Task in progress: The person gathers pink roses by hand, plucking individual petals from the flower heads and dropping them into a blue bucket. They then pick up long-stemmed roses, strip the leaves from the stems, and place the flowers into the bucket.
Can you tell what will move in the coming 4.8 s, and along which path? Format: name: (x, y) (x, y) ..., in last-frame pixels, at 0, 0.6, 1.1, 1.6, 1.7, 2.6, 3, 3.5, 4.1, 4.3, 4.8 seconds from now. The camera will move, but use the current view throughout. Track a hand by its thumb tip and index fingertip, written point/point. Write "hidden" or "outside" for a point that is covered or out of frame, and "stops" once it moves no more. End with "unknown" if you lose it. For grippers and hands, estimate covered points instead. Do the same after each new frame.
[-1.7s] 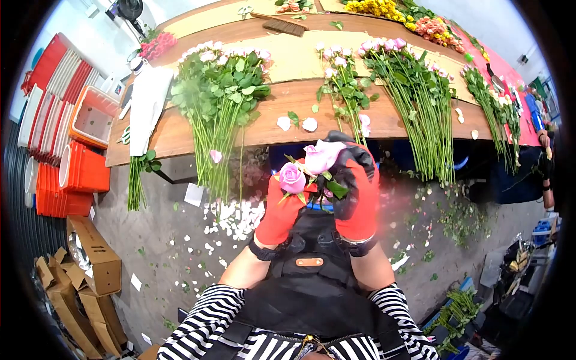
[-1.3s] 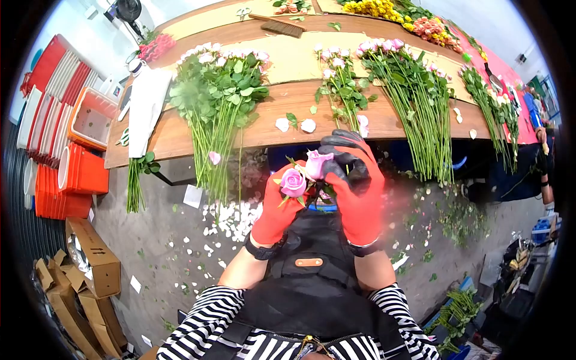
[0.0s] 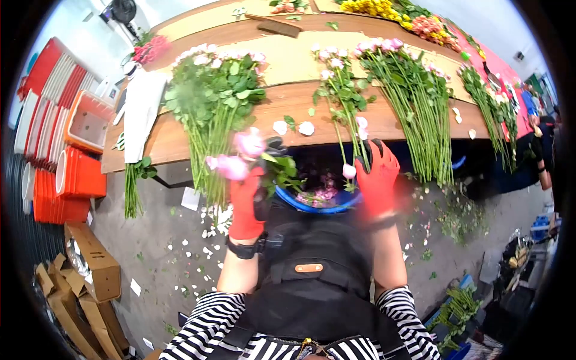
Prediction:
bunch of pink roses: (256, 164) (255, 165) (250, 162) (207, 112) (203, 115) (302, 173) (300, 173) (302, 176) (300, 171) (305, 175) (298, 171)
long-stemmed pink rose: (347, 103) (353, 102) (365, 81) (257, 131) (254, 134) hidden hidden hidden hidden hidden hidden
left hand: (262, 176)/(255, 157) (267, 167)/(264, 147) (254, 152)/(257, 139) (207, 103)/(207, 86) (193, 104)/(205, 88) (311, 187)/(305, 168) (310, 187)/(302, 165) (309, 192)/(298, 167) (309, 192)/(300, 170) (318, 185)/(295, 160) (310, 185)/(296, 162)
right hand: (359, 160)/(371, 143) (375, 155)/(380, 148) (387, 151)/(392, 145) (355, 210)/(357, 197) (351, 216)/(352, 203) (335, 176)/(348, 155) (341, 175)/(353, 150) (349, 170)/(363, 147) (355, 164)/(357, 150) (339, 181)/(353, 158) (338, 184)/(349, 164)

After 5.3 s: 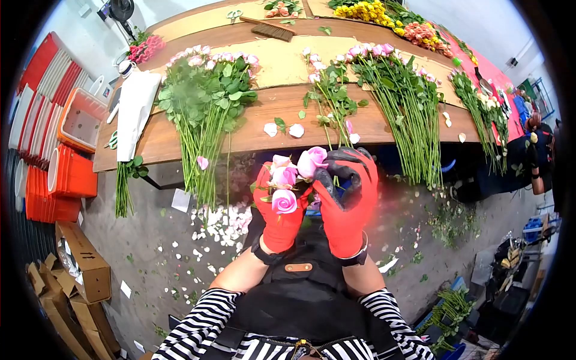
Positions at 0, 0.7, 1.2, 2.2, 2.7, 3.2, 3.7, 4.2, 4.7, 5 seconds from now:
bunch of pink roses: (292, 178) (288, 173) (287, 171) (281, 171) (293, 178) (290, 175) (237, 166) (224, 145) (221, 144) (240, 150)
long-stemmed pink rose: hidden hidden hidden hidden hidden (335, 109) (335, 109) (324, 91) (264, 148) (266, 159)
left hand: (306, 182)/(287, 164) (302, 184)/(280, 162) (305, 181)/(287, 155) (296, 181)/(293, 169) (298, 192)/(293, 168) (294, 186)/(294, 162) (248, 176)/(243, 156) (237, 134)/(244, 123) (236, 151)/(230, 128) (248, 171)/(253, 159)
right hand: (316, 180)/(334, 164) (316, 188)/(333, 166) (306, 198)/(319, 189) (331, 191)/(334, 169) (333, 170)/(330, 156) (319, 178)/(319, 159) (339, 156)/(353, 139) (353, 153)/(360, 141) (317, 201)/(320, 187) (309, 205)/(312, 186)

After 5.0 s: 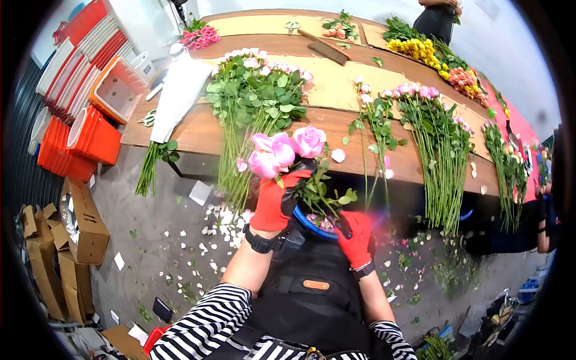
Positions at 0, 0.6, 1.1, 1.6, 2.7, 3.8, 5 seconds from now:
bunch of pink roses: (290, 164) (331, 198) (334, 200) stops
left hand: (299, 187)/(307, 176) (329, 212)/(328, 192) (331, 215)/(332, 195) (340, 217)/(340, 192) (327, 215)/(330, 189) (337, 215)/(342, 200) (337, 215)/(343, 202)
right hand: (339, 229)/(346, 212) (356, 209)/(376, 190) (366, 208)/(382, 192) (382, 207)/(399, 189) (365, 210)/(384, 193) (378, 203)/(382, 187) (369, 209)/(383, 195)

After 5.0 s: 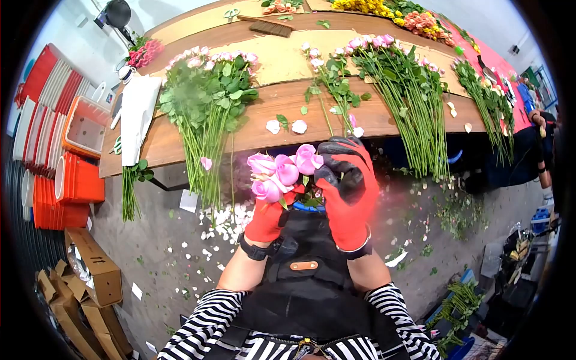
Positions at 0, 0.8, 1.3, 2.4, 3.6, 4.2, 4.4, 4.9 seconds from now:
bunch of pink roses: (285, 175) (285, 180) (281, 183) (373, 103) hidden hidden hidden hidden
long-stemmed pink rose: hidden (344, 101) (344, 101) hidden (345, 91) (338, 94) (311, 108) (252, 139)
left hand: (296, 189)/(299, 174) (301, 192)/(300, 166) (286, 192)/(290, 174) (277, 105)/(296, 99) (283, 174)/(294, 168) (273, 151)/(280, 141) (260, 126)/(266, 111) (245, 147)/(241, 126)
right hand: (320, 177)/(332, 157) (329, 166)/(321, 154) (341, 155)/(331, 149) (412, 193)/(416, 176) (360, 150)/(365, 146) (378, 166)/(383, 156) (368, 192)/(372, 180) (324, 205)/(331, 183)

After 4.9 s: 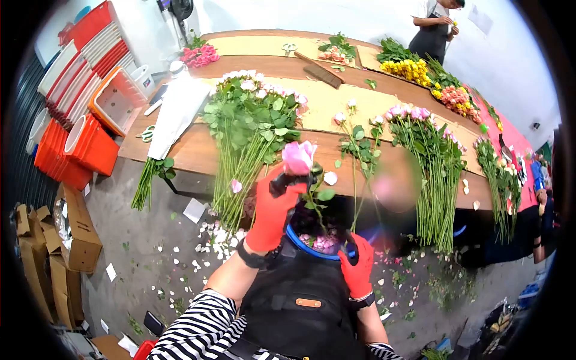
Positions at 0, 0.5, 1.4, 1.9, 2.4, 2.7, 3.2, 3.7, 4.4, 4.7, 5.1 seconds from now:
long-stemmed pink rose: (308, 184) (354, 227) (356, 240) (354, 235) (348, 225) (354, 228) (342, 219) (353, 228) (280, 203) (283, 198) (286, 199)
long-stemmed pink rose: (371, 157) (371, 157) (371, 157) (371, 157) (371, 157) (371, 157) (371, 157) (371, 157) (371, 157) (371, 157) (383, 154)
left hand: (299, 189)/(300, 170) (347, 250)/(345, 225) (341, 258)/(344, 234) (350, 251)/(348, 228) (341, 243)/(336, 223) (342, 243)/(339, 224) (335, 237)/(333, 219) (345, 242)/(340, 225) (290, 199)/(290, 188) (295, 193)/(293, 180) (294, 191)/(293, 176)
right hand: (340, 254)/(352, 237) (354, 246)/(371, 223) (377, 236)/(371, 227) (362, 244)/(378, 227) (372, 237)/(382, 217) (354, 243)/(376, 226) (375, 238)/(382, 221) (354, 244)/(371, 233) (367, 222)/(385, 211) (361, 209)/(373, 209) (370, 212)/(380, 206)

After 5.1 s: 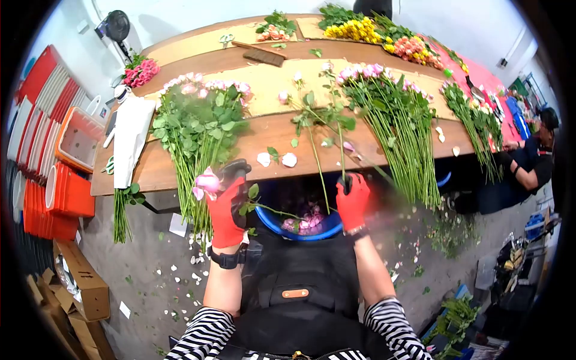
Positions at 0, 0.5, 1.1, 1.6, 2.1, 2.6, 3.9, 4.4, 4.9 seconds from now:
long-stemmed pink rose: (236, 198) (240, 172) (269, 166) (182, 166) (239, 215) (261, 227) (265, 225) (279, 234) (260, 222)
long-stemmed pink rose: (337, 121) (304, 138) (308, 121) (220, 177) (248, 194) (275, 210) (292, 206) (299, 204) (287, 197)
left hand: (242, 187)/(238, 172) (238, 142)/(245, 135) (279, 161)/(274, 156) (195, 153)/(191, 142) (251, 219)/(241, 197) (279, 226)/(278, 214) (282, 230)/(273, 208) (294, 227)/(282, 206) (281, 222)/(266, 199)
right hand: (338, 186)/(347, 177) (338, 206)/(336, 201) (346, 208)/(344, 201) (317, 238)/(316, 228) (305, 231)/(315, 199) (292, 226)/(304, 194) (315, 207)/(308, 199) (302, 222)/(320, 196) (318, 208)/(325, 189)

